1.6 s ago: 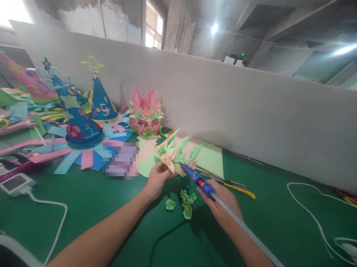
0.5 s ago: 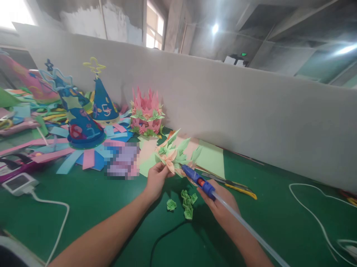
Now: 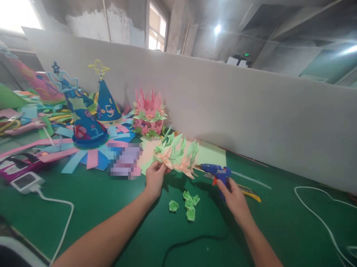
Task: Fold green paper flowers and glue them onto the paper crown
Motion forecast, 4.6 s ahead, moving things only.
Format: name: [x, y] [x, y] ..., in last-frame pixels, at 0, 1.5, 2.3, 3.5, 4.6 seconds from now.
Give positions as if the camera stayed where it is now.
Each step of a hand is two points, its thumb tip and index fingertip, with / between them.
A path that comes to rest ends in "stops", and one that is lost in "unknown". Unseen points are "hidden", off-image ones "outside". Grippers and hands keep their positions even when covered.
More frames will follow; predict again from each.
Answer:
blue hot glue gun: [217, 174] [214, 181] stops
small green paper flower: [196, 200] [199, 191] [177, 160] stops
left hand: [169, 161]/[168, 164] [166, 160]/[165, 161] [170, 164]/[169, 161] [173, 165]/[170, 161] [173, 168]/[169, 161]
right hand: [218, 180]/[217, 179] [205, 191]/[203, 195] [179, 162]/[180, 166] [180, 163]/[179, 168] [177, 164]/[177, 168]

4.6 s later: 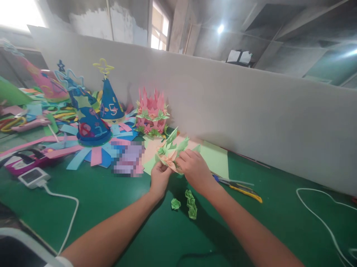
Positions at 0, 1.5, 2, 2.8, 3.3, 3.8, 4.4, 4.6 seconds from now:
small green paper flower: [177, 159] [178, 160] [177, 162] [177, 159] [177, 159] [177, 158] [172, 158] [170, 156]
left hand: [175, 166]/[172, 160] [173, 163]/[171, 157] [176, 165]/[172, 157] [175, 164]/[170, 156] [175, 164]/[171, 157] [175, 164]/[170, 156] [169, 159]/[168, 155] [165, 156]/[167, 155]
right hand: [180, 163]/[179, 166] [184, 161]/[183, 159] [180, 159]/[180, 163] [178, 162]/[179, 166] [178, 162]/[180, 167] [178, 162]/[179, 167] [199, 164]/[199, 143] [192, 160]/[192, 143]

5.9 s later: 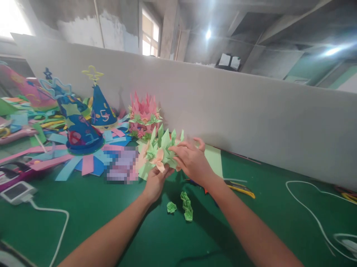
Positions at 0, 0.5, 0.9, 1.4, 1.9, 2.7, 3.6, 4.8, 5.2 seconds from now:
green paper crown with peach flowers: [165, 149] [163, 151] [166, 138] [172, 149] [171, 152] [173, 152] stops
blue hot glue gun: [205, 183] [205, 183] [207, 183] [223, 174] [206, 170] [200, 175] [198, 178] [205, 175] [218, 177]
left hand: [169, 165]/[168, 166] [165, 163]/[163, 163] [167, 152]/[165, 151] [171, 162]/[169, 164] [167, 162]/[167, 164] [170, 164]/[171, 168] [170, 164]/[171, 169] [171, 165]/[172, 170] [166, 163]/[167, 167]
right hand: [178, 155]/[171, 150] [221, 186]/[224, 183] [212, 195]/[212, 189] [222, 190]/[222, 181] [208, 179]/[206, 186] [197, 182]/[195, 178] [196, 185]/[199, 188] [203, 181]/[205, 180] [220, 180]/[216, 181]

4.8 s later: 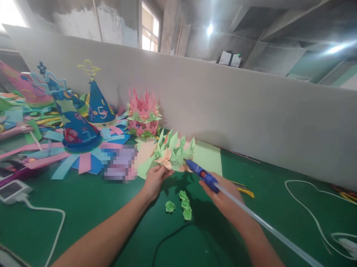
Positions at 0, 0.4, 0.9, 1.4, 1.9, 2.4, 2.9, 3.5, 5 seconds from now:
green paper crown with peach flowers: [174, 152] [173, 152] [172, 152] [173, 152] [176, 153] [177, 153] [178, 154] [177, 159] [176, 159]
blue hot glue gun: [204, 175] [217, 177] [204, 183] [206, 185] [206, 185] [206, 185] [206, 185] [206, 185] hidden
small green paper flower: [170, 207] [170, 207] [170, 207] [169, 206] [184, 162] [177, 166] [177, 167] [177, 173] [178, 173]
left hand: [169, 164]/[170, 169] [165, 162]/[166, 166] [165, 162]/[166, 166] [167, 163]/[167, 168] [170, 165]/[170, 164] [171, 166]/[171, 162] [172, 168]/[174, 167] [172, 172]/[173, 169] [176, 175]/[175, 174]
right hand: [202, 181]/[204, 179] [219, 180]/[215, 180] [202, 187]/[206, 190] [170, 203]/[173, 210] [191, 169]/[189, 169] [182, 170]/[182, 171] [181, 172]/[181, 173] [180, 177]/[179, 177] [182, 178]/[180, 176]

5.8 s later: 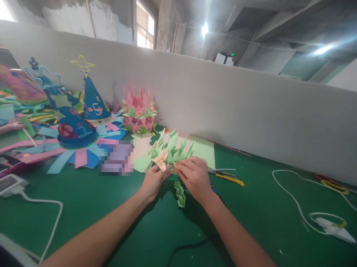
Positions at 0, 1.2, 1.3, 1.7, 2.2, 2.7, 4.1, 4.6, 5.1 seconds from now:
green paper crown with peach flowers: [170, 151] [170, 150] [172, 151] [174, 152] [171, 152] [162, 146] [166, 148] stops
blue hot glue gun: hidden hidden hidden hidden [200, 175] [201, 175] [191, 171] stops
small green paper flower: [171, 164] [161, 150] hidden hidden hidden hidden hidden hidden hidden
left hand: [170, 165]/[169, 166] [161, 162]/[164, 149] [169, 168]/[169, 154] [168, 166]/[167, 156] [164, 160]/[163, 155] [161, 159]/[160, 157] [168, 163]/[169, 161] stops
right hand: [176, 168]/[174, 168] [187, 162]/[183, 152] [188, 161]/[184, 152] [187, 160]/[179, 156] [205, 173]/[211, 173] [202, 184]/[203, 177] [187, 175]/[194, 179] stops

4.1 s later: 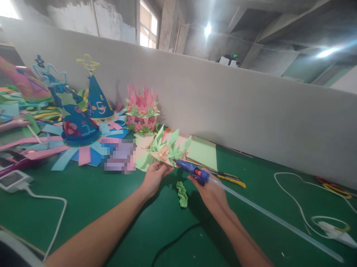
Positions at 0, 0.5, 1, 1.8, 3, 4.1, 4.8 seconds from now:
blue hot glue gun: [194, 171] [195, 171] [195, 172] [209, 167] [206, 175] stops
small green paper flower: [180, 185] [180, 185] [180, 185] [180, 185] [181, 171] [171, 158] [171, 158]
right hand: [190, 175]/[197, 179] [192, 174]/[199, 180] [192, 174]/[199, 179] [204, 169]/[205, 174] [187, 171]/[186, 175] [174, 164]/[176, 169] [173, 164]/[175, 169]

